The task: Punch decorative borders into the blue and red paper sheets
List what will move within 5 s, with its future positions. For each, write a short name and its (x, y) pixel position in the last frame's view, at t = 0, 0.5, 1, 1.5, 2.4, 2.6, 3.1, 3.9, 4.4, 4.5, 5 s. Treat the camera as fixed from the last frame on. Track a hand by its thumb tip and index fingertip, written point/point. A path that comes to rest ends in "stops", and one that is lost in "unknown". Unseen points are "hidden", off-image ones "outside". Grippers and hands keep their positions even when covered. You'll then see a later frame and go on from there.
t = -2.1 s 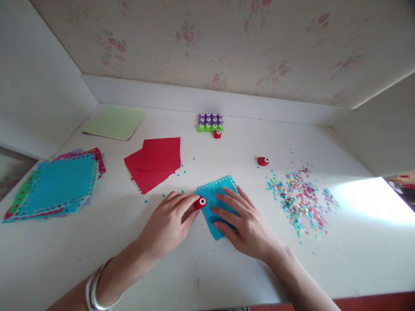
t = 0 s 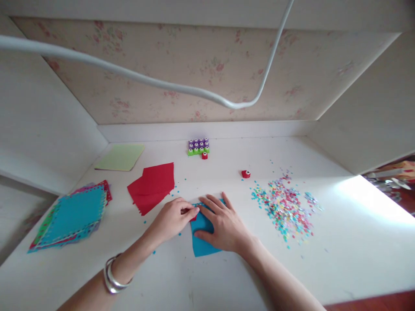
blue paper sheet: (206, 228) (206, 228) (206, 228) (206, 228) (212, 225) (213, 226) (215, 228) (215, 230) (216, 231) (217, 233) (219, 229)
red craft punch: (193, 215) (193, 215) (192, 217) (187, 217) (187, 215) (189, 216) (188, 216) (187, 218) (187, 216) (186, 217) (180, 212)
left hand: (198, 207)/(196, 217) (197, 208)/(192, 217) (195, 213)/(195, 215) (188, 222)/(192, 214) (187, 219)/(191, 208) (187, 222)/(192, 209) (188, 221)/(192, 210) (189, 226)/(189, 213) (189, 221)/(189, 210) (187, 220)/(189, 210) (180, 211)/(183, 206)
right hand: (196, 235)/(196, 207) (197, 235)/(196, 208) (196, 236)/(197, 207) (196, 232)/(196, 204) (213, 207)/(214, 193) (215, 207)/(215, 194) (215, 208)/(213, 198) (214, 210)/(213, 199) (216, 209)/(215, 198) (217, 210)/(216, 197) (221, 207)/(219, 194)

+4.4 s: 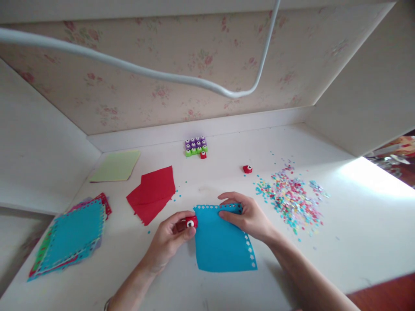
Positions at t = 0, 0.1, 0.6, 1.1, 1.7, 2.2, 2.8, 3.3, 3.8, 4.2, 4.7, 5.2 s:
blue paper sheet: (224, 238) (225, 239) (227, 233) (224, 225) (219, 227) stops
red craft punch: (191, 223) (191, 223) (183, 220) (177, 217) (175, 222) (176, 223) (176, 221) (183, 223) (184, 227) (181, 230) (202, 216) (254, 168)
left hand: (194, 228)/(193, 215) (192, 227)/(193, 215) (183, 219)/(186, 212) (173, 208)/(180, 211) (172, 212)/(182, 214) (175, 214)/(181, 221) (172, 212)/(180, 218) (181, 220)/(187, 212) (181, 219)/(193, 219) (178, 220)/(193, 222) (179, 219)/(188, 210) (181, 219)/(190, 216)
right hand: (221, 212)/(219, 199) (222, 213)/(219, 198) (226, 209)/(223, 195) (224, 199)/(220, 194) (189, 225)/(182, 220) (188, 225)/(179, 224) (190, 227)/(182, 225) (278, 194)/(269, 184) (188, 236)/(182, 215) (186, 239)/(176, 223) (209, 218)/(204, 206) (260, 170)/(253, 164)

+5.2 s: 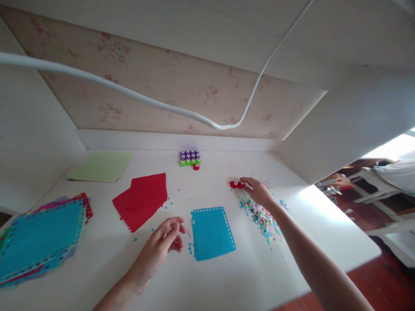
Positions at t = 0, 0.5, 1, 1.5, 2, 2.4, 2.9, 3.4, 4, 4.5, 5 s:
blue paper sheet: (211, 232) (211, 232) (211, 232) (211, 232) (211, 232) (211, 232) (211, 232) (214, 219) (210, 224) (210, 226) (206, 229)
red craft punch: (196, 167) (196, 167) (196, 167) (196, 167) (194, 170) (177, 210) (181, 216) (183, 216) (184, 218) (186, 221) (187, 222)
left hand: (179, 223)/(185, 222) (181, 224)/(186, 225) (181, 224)/(187, 228) (181, 224)/(188, 231) (173, 220)/(177, 226) (174, 225)/(174, 210) (180, 219)/(184, 210) (181, 221)/(182, 212) (182, 224)/(184, 213) (183, 226)/(188, 215) (185, 229)/(187, 217)
right hand: (244, 186)/(239, 180) (244, 186)/(236, 180) (242, 181)/(240, 185) (239, 170)/(235, 171) (194, 169)/(191, 167) (185, 208)/(179, 196) (217, 219)/(217, 212) (221, 207)/(220, 203) (216, 210)/(215, 205) (216, 210)/(214, 206) (212, 221)/(210, 207)

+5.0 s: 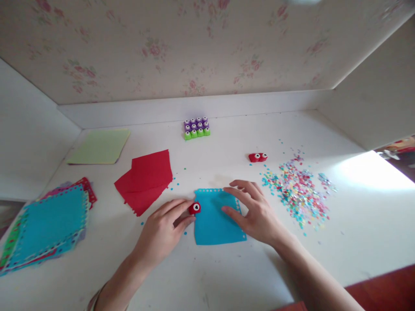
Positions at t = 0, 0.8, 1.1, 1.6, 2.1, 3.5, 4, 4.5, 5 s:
red craft punch: (195, 208) (195, 204) (195, 204) (196, 206) (197, 212) (194, 213) (183, 209) (215, 220) (275, 158)
left hand: (193, 216)/(195, 202) (190, 215)/(195, 202) (190, 215)/(196, 203) (190, 215)/(195, 204) (190, 214)/(191, 199) (199, 202)/(195, 209) (183, 213)/(183, 199) (205, 222)/(204, 200) (210, 243)/(222, 238)
right hand: (226, 207)/(223, 190) (220, 218)/(212, 201) (220, 219)/(211, 201) (219, 218)/(212, 202) (220, 223)/(213, 206) (220, 227)/(215, 209) (220, 225)/(215, 207) (219, 225)/(209, 212) (276, 159)/(274, 155)

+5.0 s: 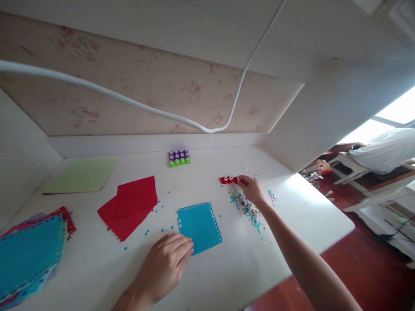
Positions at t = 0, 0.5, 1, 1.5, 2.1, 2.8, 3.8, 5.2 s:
blue paper sheet: (199, 227) (194, 220) (197, 217) (197, 216) (199, 216) (205, 221) (198, 221) (194, 228)
green craft punch: (187, 161) (187, 161) (187, 160) (178, 186) (173, 219) (175, 220) (178, 221) (180, 224)
left hand: (191, 249)/(200, 244) (187, 244)/(197, 240) (185, 243)/(193, 234) (185, 242)/(192, 237) (174, 226)/(173, 211) (173, 225)/(175, 215) (175, 226)/(176, 216) (175, 231)/(178, 219)
right hand: (238, 181)/(237, 178) (243, 179)/(239, 173) (187, 163)/(185, 158) (183, 186)/(179, 180) (203, 205)/(209, 190) (210, 206)/(210, 196) (204, 205)/(201, 203) (197, 227)/(191, 214)

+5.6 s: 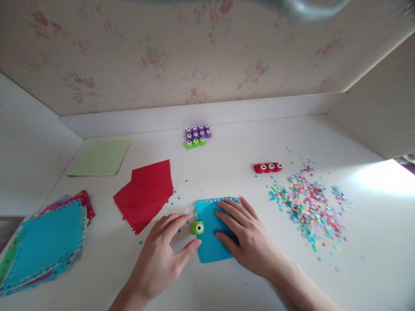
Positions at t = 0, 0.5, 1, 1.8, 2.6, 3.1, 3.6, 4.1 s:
green craft punch: (197, 228) (201, 232) (200, 231) (177, 242) (233, 258) (287, 158) (281, 164) (281, 164)
left hand: (195, 238)/(193, 216) (203, 224)/(203, 232) (203, 221)/(196, 228) (182, 245)/(182, 229) (221, 258)/(218, 232) (211, 252)/(216, 238) (201, 247)/(209, 240) (185, 165)/(191, 158)
right hand: (221, 234)/(214, 214) (220, 240)/(215, 218) (219, 243)/(214, 221) (219, 244)/(215, 221) (237, 259)/(226, 243) (287, 156)/(286, 154) (284, 154)/(285, 151) (232, 192)/(227, 189)

